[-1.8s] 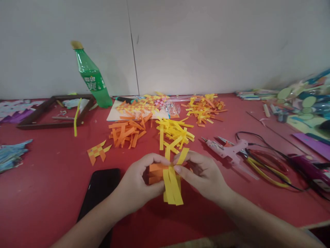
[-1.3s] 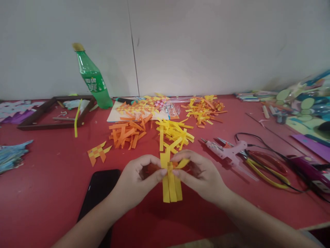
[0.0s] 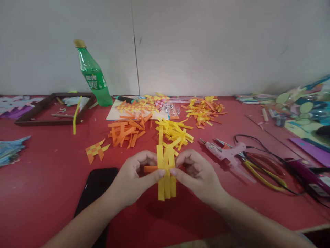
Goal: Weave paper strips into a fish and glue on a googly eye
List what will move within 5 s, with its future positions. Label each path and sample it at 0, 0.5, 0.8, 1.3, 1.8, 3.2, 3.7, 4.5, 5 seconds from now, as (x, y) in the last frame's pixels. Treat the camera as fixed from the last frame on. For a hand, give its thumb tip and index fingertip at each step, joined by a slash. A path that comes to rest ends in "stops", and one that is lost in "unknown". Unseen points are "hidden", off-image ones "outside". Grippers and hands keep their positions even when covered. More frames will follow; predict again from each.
woven yellow and orange paper strips: (167, 173) (165, 174) (160, 170) (159, 164) (163, 169) (164, 167) (165, 167) (164, 178) (152, 156)
left hand: (166, 172)/(160, 167) (166, 173)/(162, 168) (160, 164)/(156, 157) (156, 159)/(148, 145) (162, 166)/(158, 154) (162, 164)/(156, 154) (160, 164)/(159, 153) (163, 170)/(160, 168) (149, 152)/(144, 149)
right hand: (172, 170)/(179, 167) (172, 172)/(182, 172) (171, 168)/(176, 167) (184, 170)/(167, 169) (171, 173)/(164, 171) (172, 167)/(171, 172) (166, 178)/(173, 163) (178, 174)/(173, 164) (237, 154)/(222, 148)

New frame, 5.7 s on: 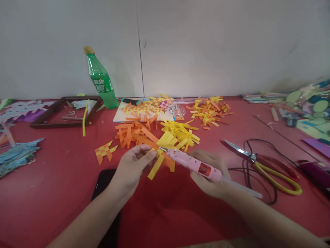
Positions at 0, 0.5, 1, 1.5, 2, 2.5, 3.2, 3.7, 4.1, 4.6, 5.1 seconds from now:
pink hot glue gun: (194, 164) (194, 166) (194, 167) (195, 165) (195, 166) (193, 168) (193, 168) (193, 167) (192, 167) (205, 161) (225, 158)
left hand: (158, 150)/(150, 150) (159, 153)/(153, 141) (158, 153)/(154, 142) (158, 154)/(154, 143) (158, 152)/(153, 142) (158, 153)/(149, 144) (156, 151)/(147, 143) (155, 150)/(146, 143) (153, 149)/(145, 144) (152, 147)/(141, 141) (160, 154)/(145, 142)
right hand: (193, 166)/(185, 166) (196, 166)/(190, 167) (197, 166)/(193, 169) (198, 166)/(197, 171) (197, 167)/(199, 172) (195, 168)/(192, 171) (197, 170)/(200, 174) (197, 169)/(201, 174) (197, 170)/(206, 176) (208, 161)/(202, 157) unknown

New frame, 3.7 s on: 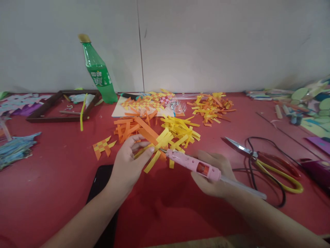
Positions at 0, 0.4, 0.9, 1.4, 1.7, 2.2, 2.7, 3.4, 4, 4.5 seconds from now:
woven yellow and orange paper strips: (158, 147) (158, 145) (157, 144) (164, 149) (168, 165) (172, 173) (172, 173) (172, 174) (172, 170) (173, 168)
pink hot glue gun: (193, 164) (192, 163) (206, 158) (226, 155) (240, 154) stops
left hand: (154, 146)/(145, 139) (152, 145)/(144, 140) (151, 143)/(140, 136) (159, 151)/(145, 138) (164, 157)/(154, 140) (170, 167)/(161, 143) (170, 167)/(166, 158) (171, 168)/(172, 157) (171, 163)/(168, 157) (172, 165)/(168, 162)
right hand: (197, 166)/(201, 171) (197, 167)/(207, 173) (209, 158)/(203, 153) unknown

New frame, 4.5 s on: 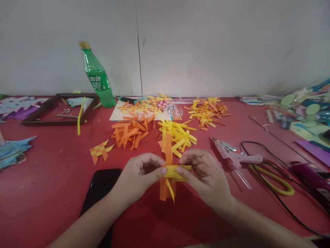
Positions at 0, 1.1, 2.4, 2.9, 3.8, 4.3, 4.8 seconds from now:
woven yellow and orange paper strips: (170, 172) (168, 171) (170, 166) (169, 165) (170, 164) (169, 165) (171, 161)
left hand: (169, 169)/(165, 166) (166, 166)/(158, 159) (166, 164)/(168, 160) (165, 159)/(167, 156) (166, 165)/(161, 151) (166, 169)/(160, 155) (163, 160)/(160, 152)
right hand: (179, 168)/(184, 158) (179, 165)/(180, 158) (179, 191)/(172, 178) (179, 172)/(183, 167) (178, 166)/(184, 153) (179, 168)/(184, 155) (182, 163)/(186, 151)

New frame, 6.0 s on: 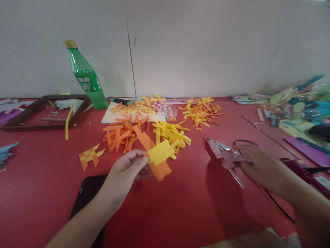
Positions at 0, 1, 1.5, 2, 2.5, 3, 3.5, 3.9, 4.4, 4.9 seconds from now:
pink hot glue gun: (227, 156) (192, 179) (188, 184) (190, 180) (191, 181) (189, 182) (188, 182) (191, 179) stops
left hand: (150, 155)/(148, 157) (157, 160)/(157, 163) (157, 159)/(157, 161) (154, 159)/(156, 161) (153, 161)/(154, 161) (154, 163)/(157, 159) (153, 163)/(156, 160) (152, 162)/(156, 160) stops
right hand: (237, 155)/(231, 149) (193, 170)/(186, 165) (190, 171)/(185, 170) (190, 169)/(186, 167) (190, 170)/(186, 167) (190, 171)/(184, 169) (190, 172)/(185, 169) (192, 175)/(186, 168) (191, 181)/(186, 175) (193, 179)/(191, 180)

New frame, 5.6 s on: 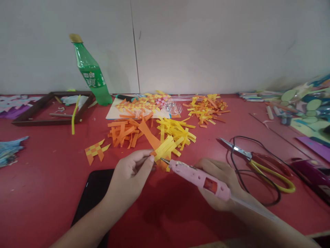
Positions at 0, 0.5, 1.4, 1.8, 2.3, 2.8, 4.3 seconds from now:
woven yellow and orange paper strips: (161, 152) (161, 151) (162, 152) (168, 162) (167, 172) (165, 169) (172, 179)
pink hot glue gun: (199, 178) (200, 177) (231, 164) (243, 160) stops
left hand: (154, 155)/(156, 153) (154, 156)/(155, 153) (153, 153)/(153, 152) (161, 161)/(162, 163) (165, 166)/(167, 167) (165, 165)/(167, 165) (163, 171)/(167, 163)

